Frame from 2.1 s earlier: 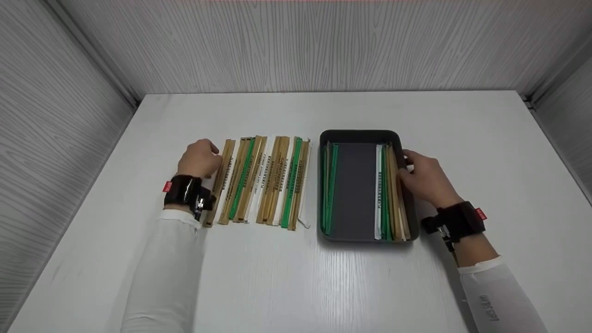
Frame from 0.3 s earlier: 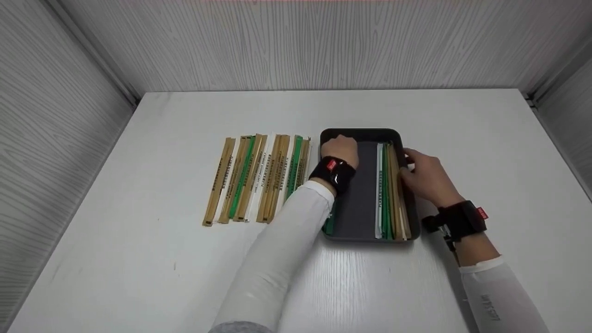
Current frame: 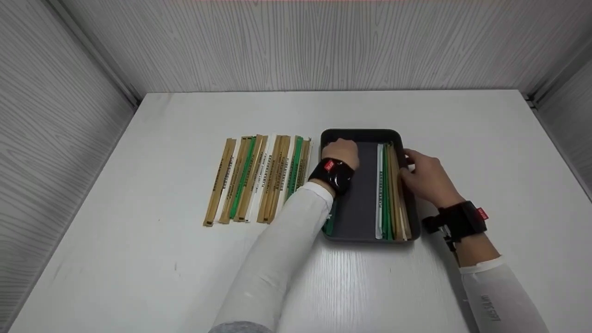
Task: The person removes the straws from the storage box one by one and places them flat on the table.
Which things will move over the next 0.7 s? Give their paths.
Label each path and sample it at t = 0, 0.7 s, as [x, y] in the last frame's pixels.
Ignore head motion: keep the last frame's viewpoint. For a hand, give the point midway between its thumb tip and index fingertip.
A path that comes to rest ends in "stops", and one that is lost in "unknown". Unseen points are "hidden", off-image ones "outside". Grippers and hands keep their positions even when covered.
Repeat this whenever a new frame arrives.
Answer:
green wrapped straw: [334, 188] [345, 171]
left hand: [347, 157] [351, 136]

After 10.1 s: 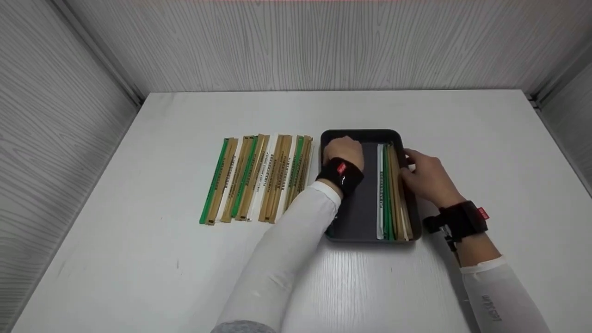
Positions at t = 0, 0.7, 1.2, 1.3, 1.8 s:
left hand: [345, 155] [349, 155] [349, 157] [348, 155] [331, 131]

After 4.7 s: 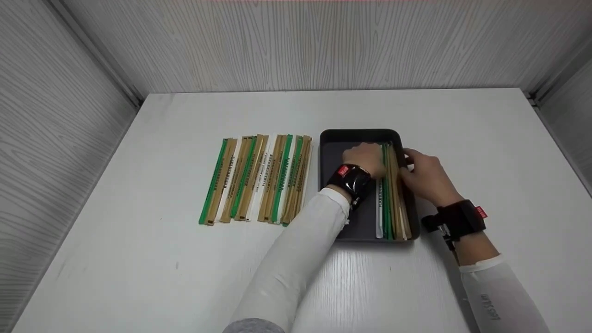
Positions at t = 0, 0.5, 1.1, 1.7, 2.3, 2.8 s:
white wrapped straw: [379, 191] [362, 187] [359, 186] [340, 156] [268, 168] [270, 178]
left hand: [374, 164] [372, 164] [370, 167] [343, 132] [272, 137] [271, 155]

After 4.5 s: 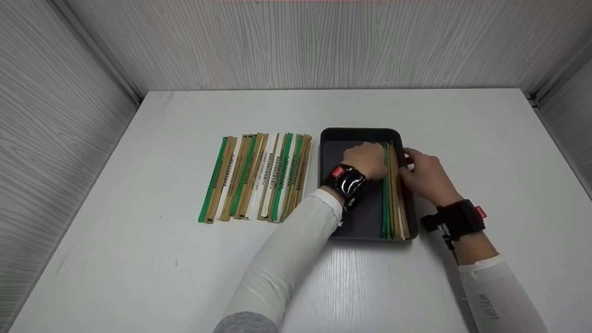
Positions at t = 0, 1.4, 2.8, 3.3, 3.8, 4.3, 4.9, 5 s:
green wrapped straw: [385, 190] [352, 169] [286, 177] stops
green wrapped straw: [388, 191] [388, 191] [388, 191] [388, 191] [388, 191] [386, 191] [361, 190] [361, 189]
left hand: [373, 165] [363, 153] [285, 161] [311, 133] [372, 157] [381, 168] [374, 171] [372, 171]

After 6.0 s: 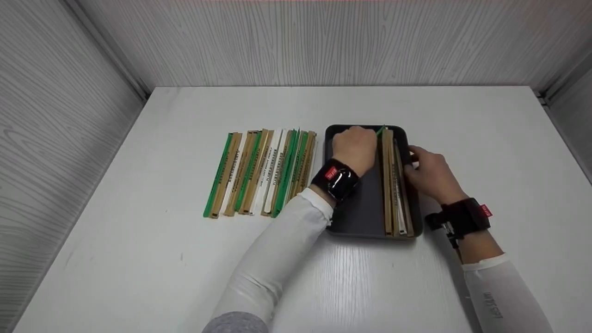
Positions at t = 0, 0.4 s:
green wrapped straw: [347, 166] [332, 151]
left hand: [360, 149] [342, 135]

